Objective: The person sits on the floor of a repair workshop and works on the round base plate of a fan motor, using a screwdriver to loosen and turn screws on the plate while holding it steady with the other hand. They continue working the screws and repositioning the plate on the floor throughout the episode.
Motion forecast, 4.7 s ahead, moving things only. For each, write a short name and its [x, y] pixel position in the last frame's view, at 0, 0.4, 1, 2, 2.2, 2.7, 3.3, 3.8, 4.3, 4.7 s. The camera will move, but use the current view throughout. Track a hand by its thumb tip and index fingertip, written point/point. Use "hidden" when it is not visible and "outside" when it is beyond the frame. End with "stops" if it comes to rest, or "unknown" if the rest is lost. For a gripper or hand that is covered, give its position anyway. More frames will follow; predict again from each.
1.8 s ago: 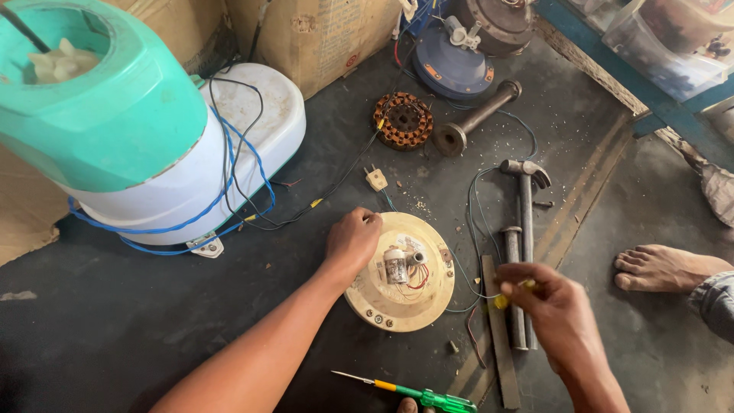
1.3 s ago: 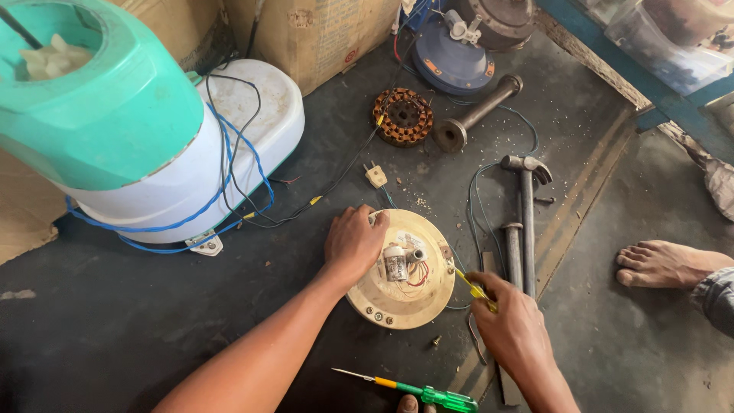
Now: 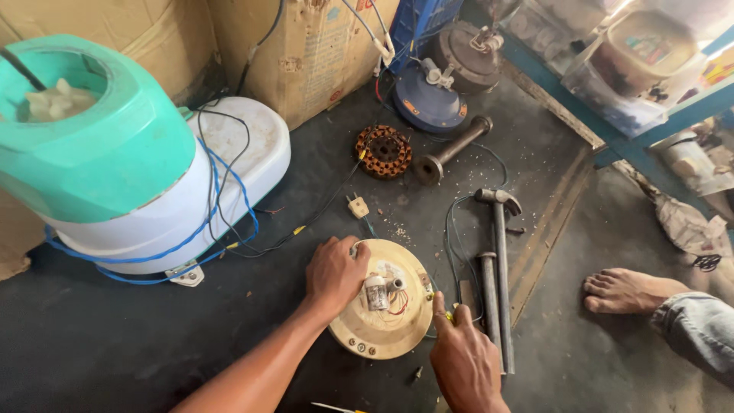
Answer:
yellow screwdriver: [447, 313] [448, 306] [440, 294] [476, 227] [486, 209] [485, 275] [428, 372] [424, 373] [467, 283] [448, 280]
small metal screw: [417, 373] [417, 373] [417, 373] [417, 373] [417, 373] [417, 373] hidden hidden [437, 288] [426, 279]
right hand: [449, 334]/[440, 292] [447, 324]/[437, 288] [446, 307]/[438, 268] [441, 294]/[435, 273] [478, 219]/[484, 180] [476, 286]/[484, 268] [424, 382]/[424, 370] [420, 383]/[422, 372] [442, 291]/[445, 281] [433, 281]/[434, 269]

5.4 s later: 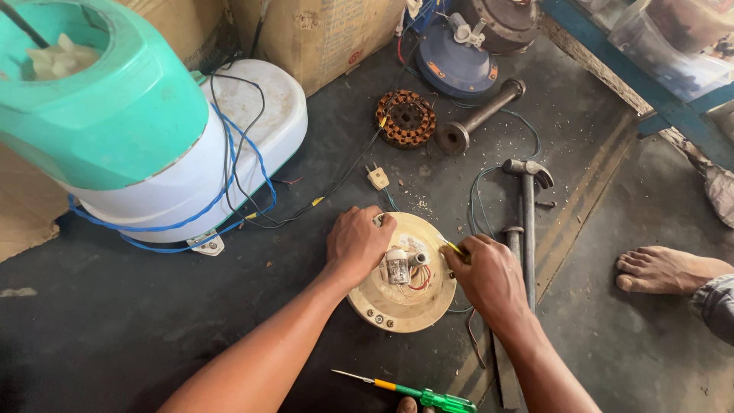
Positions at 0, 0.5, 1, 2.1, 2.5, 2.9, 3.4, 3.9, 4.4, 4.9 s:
yellow screwdriver: [460, 252] [494, 252] [488, 251] [491, 250] [495, 249] [489, 247] [490, 252] [484, 252] stops
left hand: [389, 215]/[379, 215] [388, 216]/[379, 215] [389, 216]/[378, 215] [389, 217]/[381, 218] [392, 218]/[376, 207] [389, 218]/[384, 218] [386, 220]/[388, 219] [378, 221]/[387, 216] stops
right hand: [444, 250]/[457, 252] [498, 254]/[502, 232] [487, 252]/[485, 226] [482, 241]/[492, 228] [485, 247]/[492, 226] [482, 247]/[486, 232] [477, 252]/[492, 243] [466, 245]/[482, 219] [469, 250]/[476, 219] [466, 239]/[471, 221]

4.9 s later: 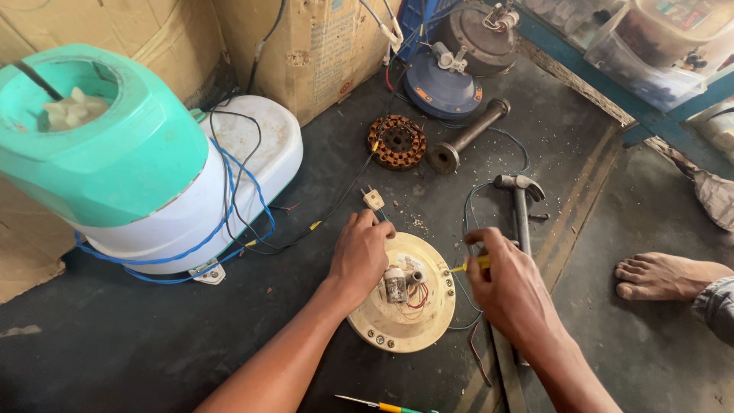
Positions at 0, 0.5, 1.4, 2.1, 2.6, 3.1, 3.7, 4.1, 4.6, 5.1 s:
cream round fan motor: [400, 293] [400, 292] [402, 291] [402, 293] [402, 294] [404, 295] [404, 299] [406, 302] [419, 303] [419, 303]
yellow screwdriver: [477, 264] [481, 265] [482, 259] [492, 282] [486, 278] [503, 277] [507, 297] [511, 350] [470, 401] [470, 397]
green tester screwdriver: [399, 410] [399, 410] [399, 410] [399, 410] [399, 410] [399, 410] [399, 410] [399, 410] outside outside
left hand: [376, 241]/[389, 235] [376, 241]/[389, 233] [377, 238]/[389, 232] [378, 239]/[390, 234] [379, 239]/[390, 233] [387, 239]/[381, 235] [387, 247]/[377, 246] [385, 251]/[378, 247] [398, 295]/[381, 286] outside/[373, 339]
right hand: [463, 252]/[467, 233] [474, 260]/[483, 252] [473, 260]/[479, 242] [482, 280]/[489, 270] [482, 282]/[479, 275] [491, 279]/[497, 269] [492, 295]/[503, 281] [511, 361]/[522, 357] outside outside

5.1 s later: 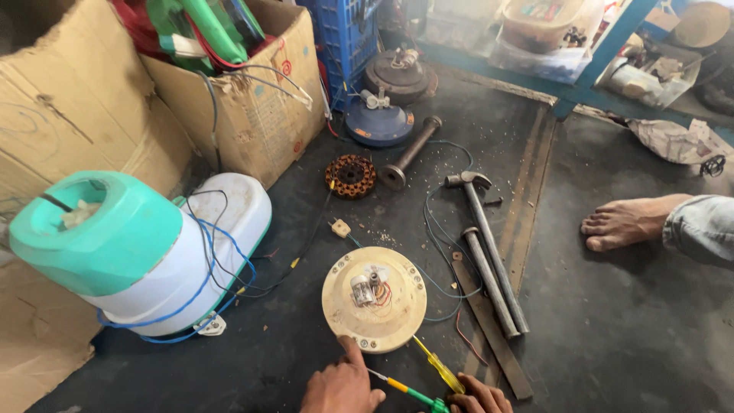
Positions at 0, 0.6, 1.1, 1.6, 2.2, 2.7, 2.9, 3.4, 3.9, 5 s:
left hand: [381, 397]/[340, 336] [378, 382]/[338, 329] [431, 367]/[447, 369] [423, 375]/[467, 374] [411, 346]/[396, 313] [344, 303]/[337, 259] [355, 308]/[346, 267] [396, 330]/[399, 301] [375, 322]/[381, 311] [349, 314]/[354, 297]
right hand: [441, 386]/[446, 383] [443, 376]/[439, 373] [443, 387]/[444, 382] [460, 401]/[452, 392] [456, 402]/[454, 385] [448, 400]/[452, 393] [460, 401]/[456, 393] [439, 403]/[452, 396] [464, 405]/[455, 394] [464, 402]/[456, 388]

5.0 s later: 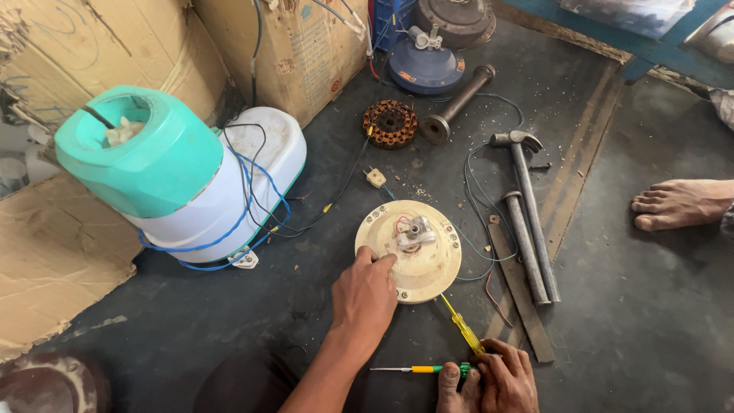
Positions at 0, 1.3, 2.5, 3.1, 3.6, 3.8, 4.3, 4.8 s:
left hand: [388, 273]/[393, 258] [405, 269]/[384, 237] [400, 250]/[384, 234] [410, 246]/[373, 242] [402, 249]/[377, 242] [396, 251]/[374, 244] [364, 250]/[366, 249] [355, 251]/[356, 251]
right hand: [484, 366]/[478, 353] [481, 367]/[479, 359] [484, 368]/[477, 359] [480, 367]/[474, 357] [482, 365]/[475, 356] [482, 365]/[475, 358] [480, 344]/[491, 335] [460, 333]/[465, 320]

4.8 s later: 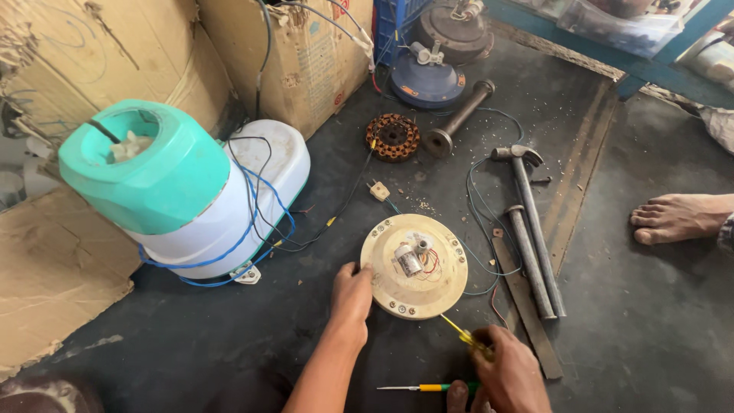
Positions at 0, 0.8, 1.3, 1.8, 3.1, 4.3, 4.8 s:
yellow screwdriver: [468, 338] [477, 326] [474, 335] [497, 317] [453, 325] [492, 311] [489, 322]
left hand: [367, 266]/[367, 266] [386, 289]/[380, 284] [375, 273]/[366, 280] [375, 268]/[374, 277] [372, 272]/[381, 289] stops
right hand: [474, 349]/[478, 336] [474, 331]/[470, 308] [475, 344]/[467, 320] [490, 322]/[484, 302] [449, 332]/[458, 305] [502, 317]/[483, 300] [497, 333]/[484, 313]

